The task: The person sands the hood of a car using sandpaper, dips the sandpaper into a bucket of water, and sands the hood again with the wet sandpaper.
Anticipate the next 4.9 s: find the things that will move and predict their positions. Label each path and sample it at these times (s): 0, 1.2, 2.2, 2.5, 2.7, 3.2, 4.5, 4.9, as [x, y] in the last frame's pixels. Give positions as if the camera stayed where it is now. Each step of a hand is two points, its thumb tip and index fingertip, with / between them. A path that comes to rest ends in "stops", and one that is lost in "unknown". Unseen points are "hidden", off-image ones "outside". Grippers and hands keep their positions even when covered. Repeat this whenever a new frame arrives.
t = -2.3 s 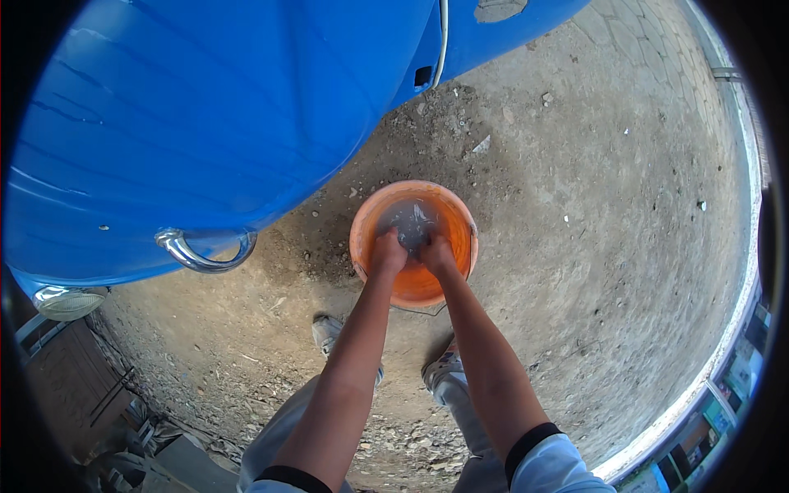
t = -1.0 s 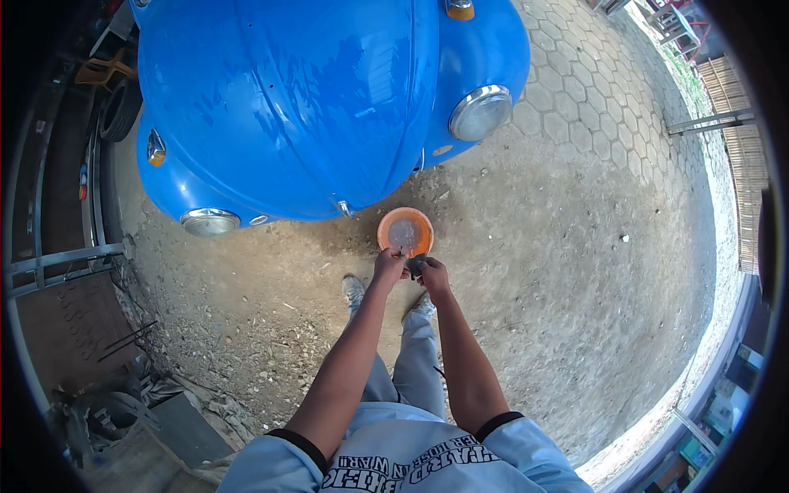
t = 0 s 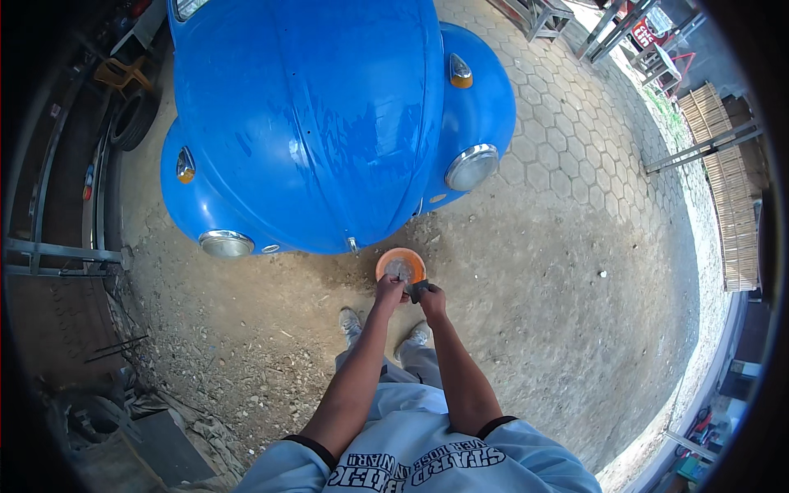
gray sandpaper sheet: [415, 291] [330, 261] [291, 143] [274, 76] [254, 58] [231, 63] [232, 90] [239, 39]
left hand: [405, 280]/[400, 278] [314, 251]/[320, 249] [230, 168]/[234, 166] [220, 110]/[214, 106] [215, 105]/[200, 104] stops
right hand: [419, 289]/[415, 288] [344, 265]/[341, 256] [288, 145]/[293, 147] [273, 80]/[274, 74] [257, 52]/[255, 44] [233, 72]/[226, 64] [239, 91]/[226, 91] [240, 48]/[236, 37]

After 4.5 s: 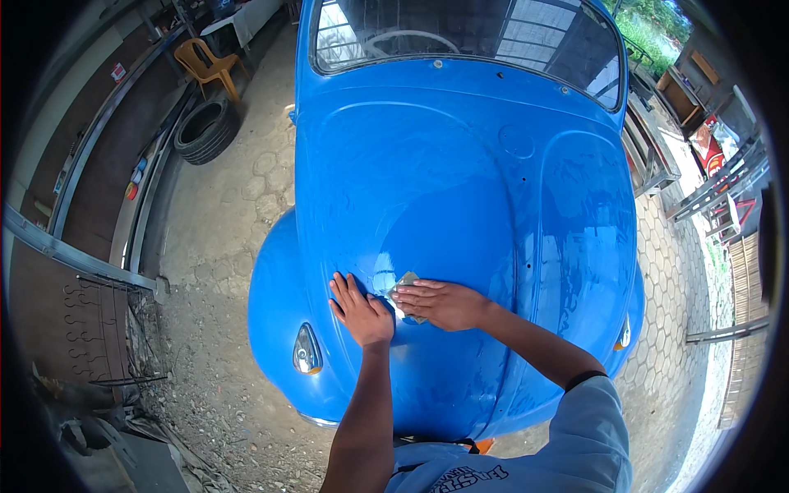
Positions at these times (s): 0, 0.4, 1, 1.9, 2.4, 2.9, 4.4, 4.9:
gray sandpaper sheet: [409, 297] [429, 191] [364, 242] [501, 144] [380, 273] [356, 237] [390, 110] [338, 136]
left hand: [368, 296]/[346, 274] [368, 295]/[346, 272] [371, 297]/[348, 275] [371, 296]/[350, 274] [367, 291]/[343, 272] [361, 282]/[347, 267] [329, 181]/[301, 178] [330, 184]/[303, 181]
right hand: [423, 307]/[399, 293] [427, 210]/[423, 182] [368, 250]/[354, 229] [504, 159]/[497, 136] [393, 284]/[372, 273] [370, 249]/[352, 231] [396, 125]/[386, 108] [351, 146]/[336, 135]

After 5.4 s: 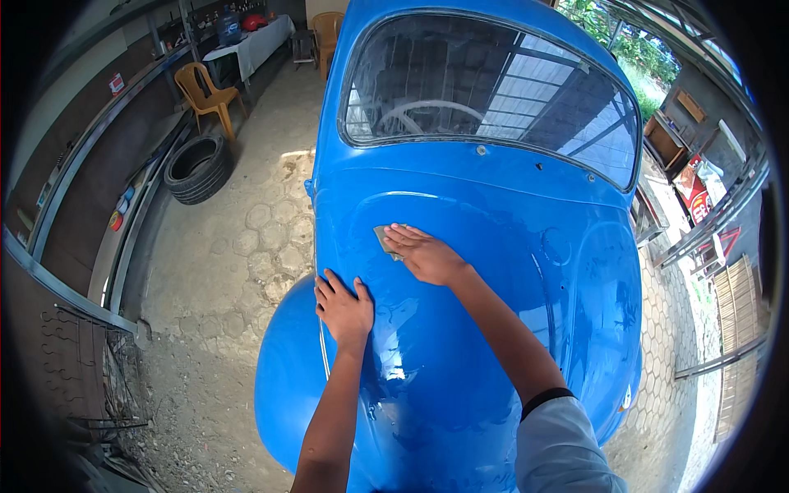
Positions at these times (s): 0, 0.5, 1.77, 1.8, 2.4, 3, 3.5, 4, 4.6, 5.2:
gray sandpaper sheet: [390, 240] [404, 229] [402, 273] [420, 264] [391, 316] [396, 339] [352, 320] [353, 312] [336, 300] [350, 234]
right hand: [407, 254]/[393, 232] [415, 245]/[406, 222] [425, 276]/[409, 255] [437, 278]/[418, 259] [411, 332]/[386, 316] [416, 356]/[394, 340] [370, 343]/[347, 326] [376, 334]/[351, 323] [358, 317]/[334, 310] [363, 251]/[346, 238]

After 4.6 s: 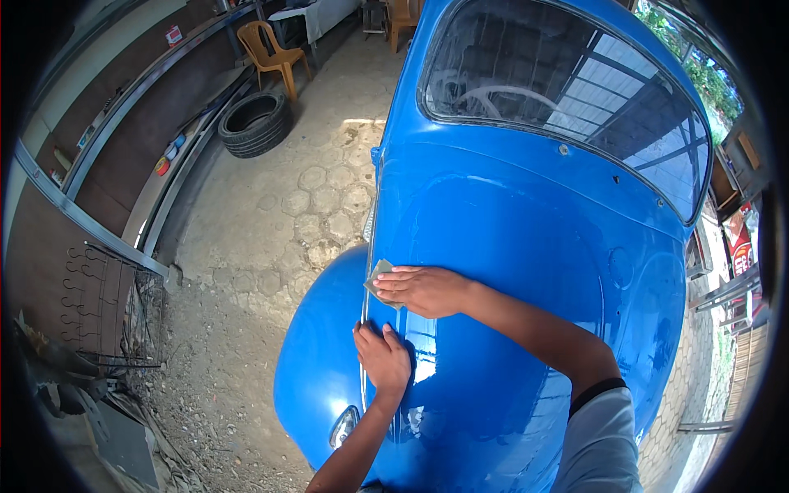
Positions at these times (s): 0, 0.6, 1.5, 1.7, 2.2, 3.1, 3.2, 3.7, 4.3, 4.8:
gray sandpaper sheet: [383, 282] [409, 214] [497, 215] [500, 296] [548, 409] [531, 428] [547, 406] [590, 334] [556, 392] [592, 403]
left hand: [386, 326]/[367, 324] [389, 326]/[373, 323] [387, 320]/[371, 321] [389, 314]/[372, 314] [451, 444]/[449, 422] [432, 453]/[427, 434] [438, 443]/[434, 425] [513, 386]/[510, 363] stops
right hand: [404, 304]/[379, 292] [421, 235]/[405, 218] [490, 239]/[494, 210] [493, 326]/[499, 293] [528, 426]/[546, 405] [535, 445]/[536, 429] [557, 426]/[558, 404] [588, 354]/[591, 327] [544, 415]/[551, 392] [599, 414]/[607, 390]

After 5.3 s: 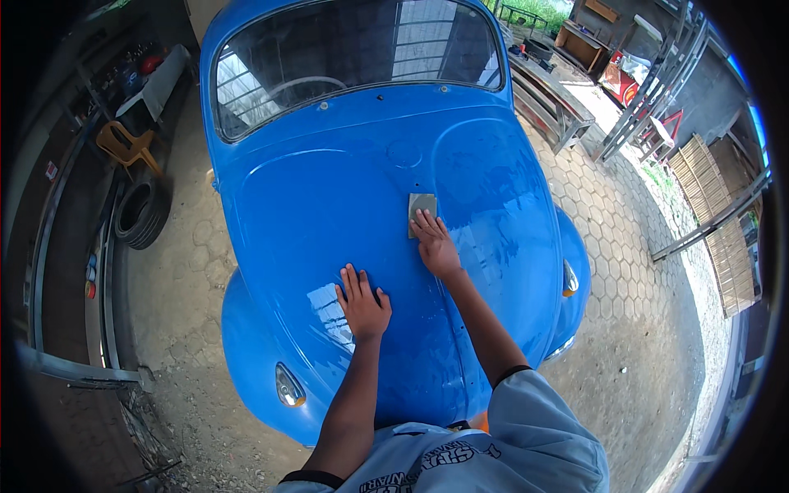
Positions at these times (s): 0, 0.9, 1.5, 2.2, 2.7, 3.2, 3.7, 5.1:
gray sandpaper sheet: [422, 214] [452, 293] [375, 242] [427, 333] [407, 310] [405, 312] [340, 310] [375, 347]
left hand: [375, 289]/[360, 270] [351, 292]/[336, 276] [342, 289]/[323, 277] [341, 293]/[320, 279] [371, 351]/[352, 333] [404, 323]/[400, 303] [344, 312]/[334, 313] [390, 355]/[373, 330]
right hand: [423, 238]/[411, 218] [461, 295]/[451, 284] [380, 264]/[365, 253] [434, 354]/[419, 343] [444, 318]/[449, 288] [441, 343]/[467, 300] unknown

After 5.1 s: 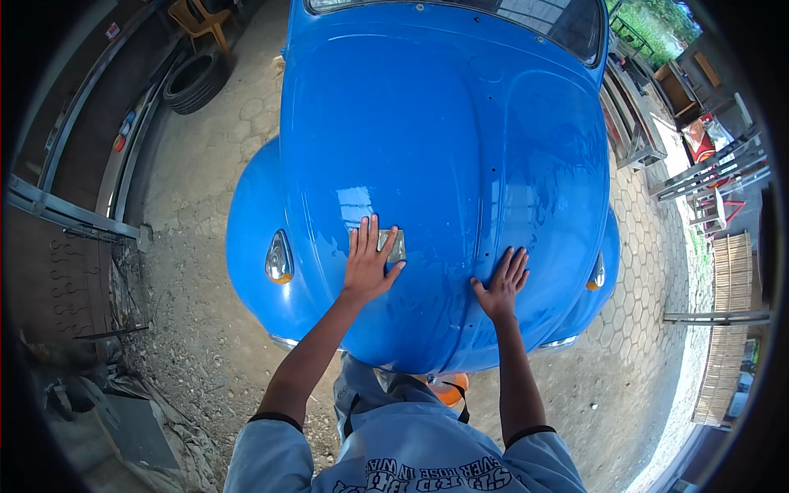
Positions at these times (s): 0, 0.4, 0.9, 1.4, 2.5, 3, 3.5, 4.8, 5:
gray sandpaper sheet: [388, 244] [401, 244] [415, 244] [392, 233] [439, 260] [432, 261] [432, 263] [398, 267] [400, 285]
left hand: [401, 260]/[395, 225] [412, 254]/[403, 222] [421, 250]/[410, 222] [402, 245]/[395, 215] [433, 260]/[433, 230] [396, 249]/[386, 229] unknown

